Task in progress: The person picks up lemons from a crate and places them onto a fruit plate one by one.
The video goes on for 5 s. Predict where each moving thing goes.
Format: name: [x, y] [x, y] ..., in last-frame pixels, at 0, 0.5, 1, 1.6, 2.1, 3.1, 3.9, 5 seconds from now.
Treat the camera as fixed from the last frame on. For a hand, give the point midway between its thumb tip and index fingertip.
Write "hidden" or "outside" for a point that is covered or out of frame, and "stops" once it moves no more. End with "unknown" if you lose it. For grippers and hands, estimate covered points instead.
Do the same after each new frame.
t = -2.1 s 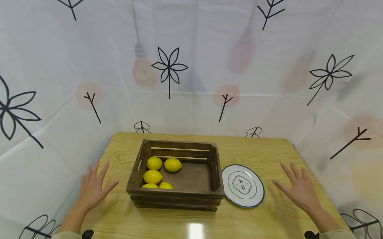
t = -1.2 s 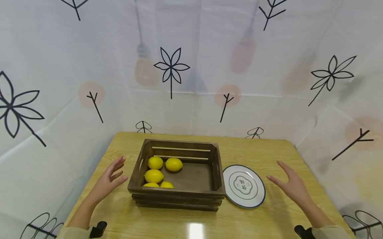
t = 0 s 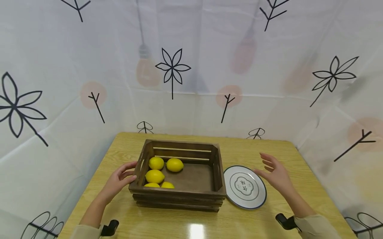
right hand: [263, 162] [252, 157] [240, 151] [226, 144] [215, 141] [190, 136] [174, 151] [175, 166]

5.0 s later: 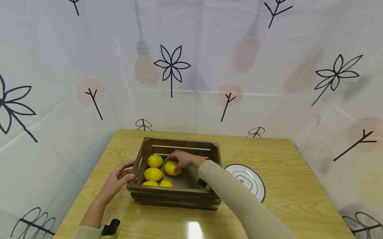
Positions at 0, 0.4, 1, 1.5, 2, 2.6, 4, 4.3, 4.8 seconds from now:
yellow lemon: [172, 168] [173, 171] [164, 167] [162, 159] [166, 149] [180, 140] [209, 136] [215, 137] [226, 142]
right hand: [175, 167] [175, 173] [167, 168] [166, 158] [171, 149] [187, 138] [216, 135] [223, 137] [234, 141]

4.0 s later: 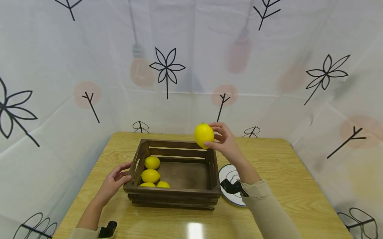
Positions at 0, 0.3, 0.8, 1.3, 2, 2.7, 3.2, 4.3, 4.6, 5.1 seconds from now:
yellow lemon: [204, 135] [211, 137] [221, 142] [233, 149] [237, 160] [235, 171] [234, 171] [238, 170] stops
right hand: [212, 135] [218, 136] [229, 140] [241, 146] [243, 159] [241, 168] [241, 168] [247, 153] [242, 149] [230, 142]

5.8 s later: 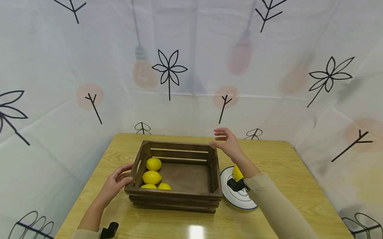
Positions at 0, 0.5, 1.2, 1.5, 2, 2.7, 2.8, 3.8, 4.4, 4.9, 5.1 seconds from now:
yellow lemon: [165, 187] [165, 187] [165, 187] [165, 187] [165, 187] [165, 187] [165, 187] [176, 180] [166, 165] [167, 147] [171, 142]
right hand: [218, 137] [207, 132] [191, 133] [183, 138] [173, 153] [167, 185] [168, 189] [179, 181] [169, 164] [172, 147] [176, 142]

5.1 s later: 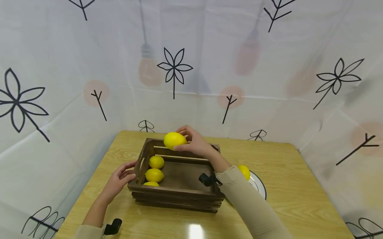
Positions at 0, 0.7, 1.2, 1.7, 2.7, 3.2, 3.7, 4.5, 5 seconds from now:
yellow lemon: [175, 141] [196, 135] [209, 134] [221, 137] [246, 153] [253, 165] [257, 173] [253, 179] [252, 178]
right hand: [180, 141] [202, 135] [215, 134] [228, 137] [252, 153] [260, 163] [264, 171] [260, 178] [261, 179]

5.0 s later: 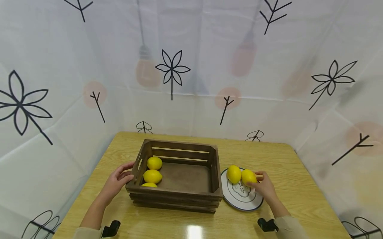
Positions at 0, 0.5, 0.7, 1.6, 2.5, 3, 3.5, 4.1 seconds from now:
right hand: [258, 179] [261, 171] [261, 168] [255, 160] [246, 152] [241, 148] [236, 144] [230, 140]

